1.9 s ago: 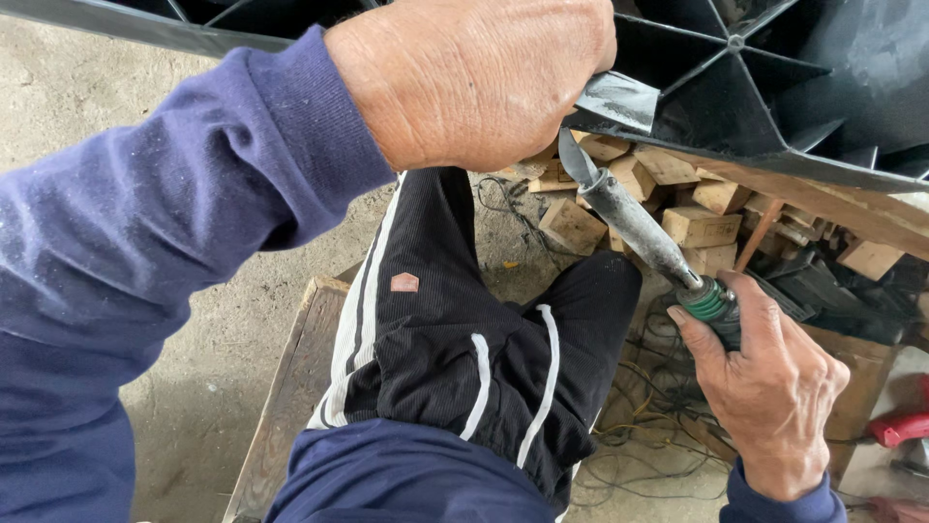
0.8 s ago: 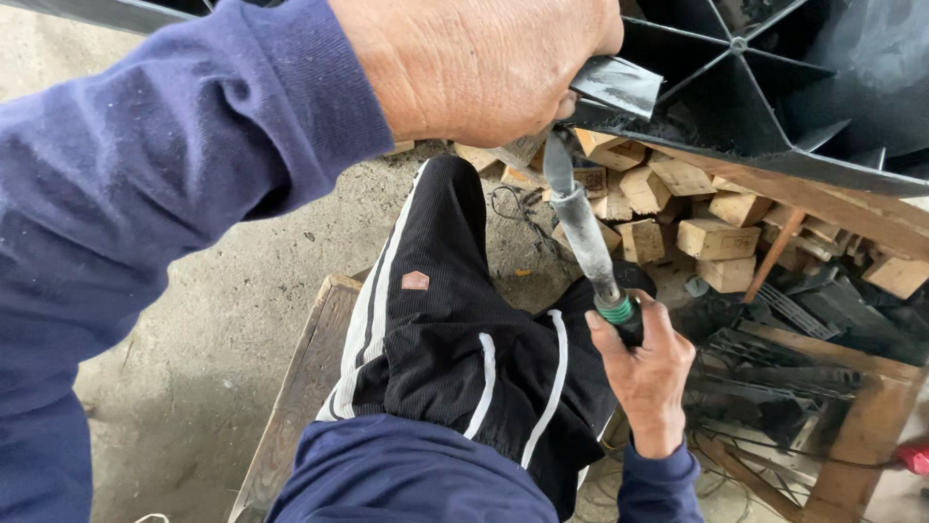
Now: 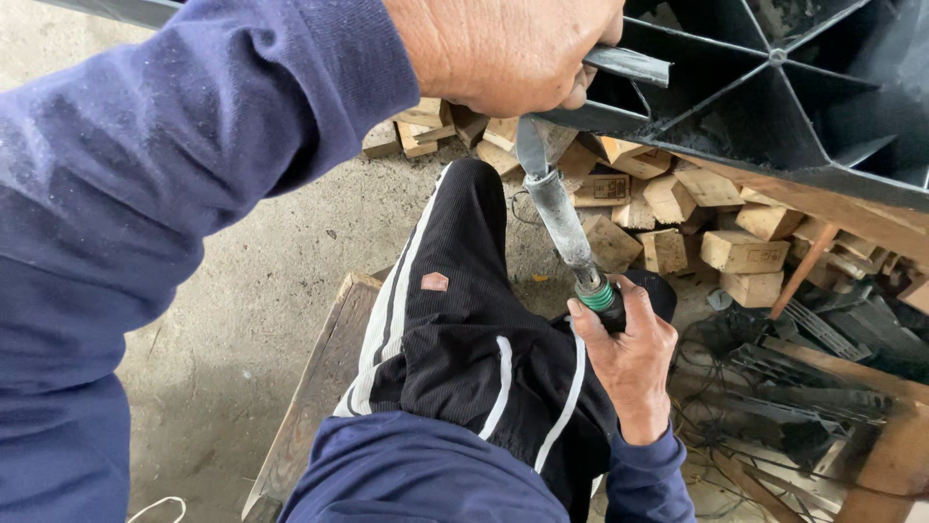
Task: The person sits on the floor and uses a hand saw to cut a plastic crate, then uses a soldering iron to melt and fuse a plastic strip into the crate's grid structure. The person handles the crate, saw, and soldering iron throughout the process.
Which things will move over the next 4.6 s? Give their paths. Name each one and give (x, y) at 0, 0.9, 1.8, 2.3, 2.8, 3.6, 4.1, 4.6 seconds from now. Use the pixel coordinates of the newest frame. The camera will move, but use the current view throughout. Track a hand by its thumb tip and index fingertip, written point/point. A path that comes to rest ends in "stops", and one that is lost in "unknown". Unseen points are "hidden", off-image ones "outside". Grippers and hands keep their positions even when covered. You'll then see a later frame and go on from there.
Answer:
flat grey plastic strip: (607, 60) (613, 72) (634, 54) (636, 54) (623, 71) (326, 246) (461, 270) (670, 9)
left hand: (582, 83)/(560, 48) (607, 121)/(564, 80) (617, 80)/(598, 51) (621, 83)/(608, 57) (559, 91)/(573, 88) (424, 217)/(392, 148) (464, 256)/(467, 235) outside
right hand: (574, 300)/(608, 276) (556, 293)/(586, 277) (561, 297)/(586, 285) (566, 297)/(593, 286) (565, 298)/(592, 284) (556, 310)/(583, 294) (564, 319)/(586, 290) (564, 317)/(586, 291)

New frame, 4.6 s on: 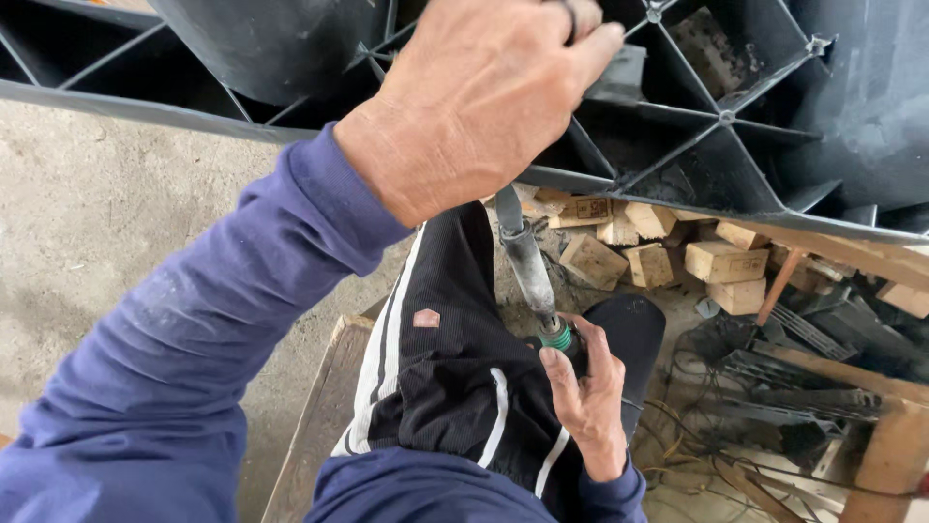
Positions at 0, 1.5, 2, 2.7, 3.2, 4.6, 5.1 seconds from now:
soldering iron with green and black handle: (533, 279) (541, 275) (544, 276) (544, 269) (536, 263) (540, 268) (550, 267)
flat grey plastic strip: (607, 70) (512, 55) stops
left hand: (583, 65)/(623, 13) (429, 133)/(431, 148) (419, 144)/(409, 179) (440, 143)/(429, 180) (438, 148)/(422, 131) (435, 139)/(426, 161) (431, 139)/(422, 169)
right hand: (544, 345)/(563, 316) (551, 340)/(579, 313) (559, 326)/(591, 294) (554, 323)/(585, 289) (545, 317)/(572, 280) (551, 323)/(579, 300) (564, 316)/(590, 291)

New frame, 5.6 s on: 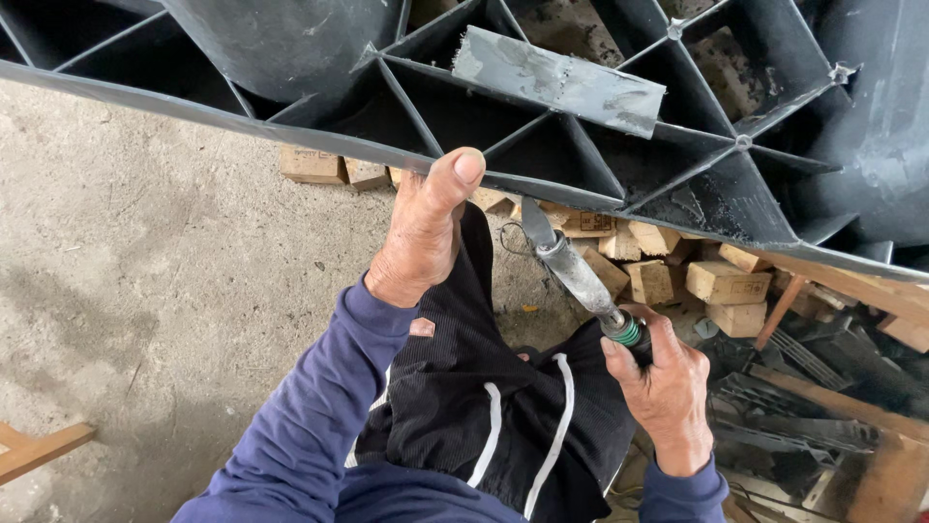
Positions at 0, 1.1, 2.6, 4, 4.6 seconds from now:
left hand: (471, 157)/(448, 192) (493, 198)/(496, 186) (584, 168)/(545, 160) (581, 164)/(560, 149) (575, 166)/(555, 150)
right hand: (605, 337)/(630, 307) (589, 355)/(619, 334) (593, 343)/(625, 311) (581, 364)/(615, 344) (587, 357)/(620, 336)

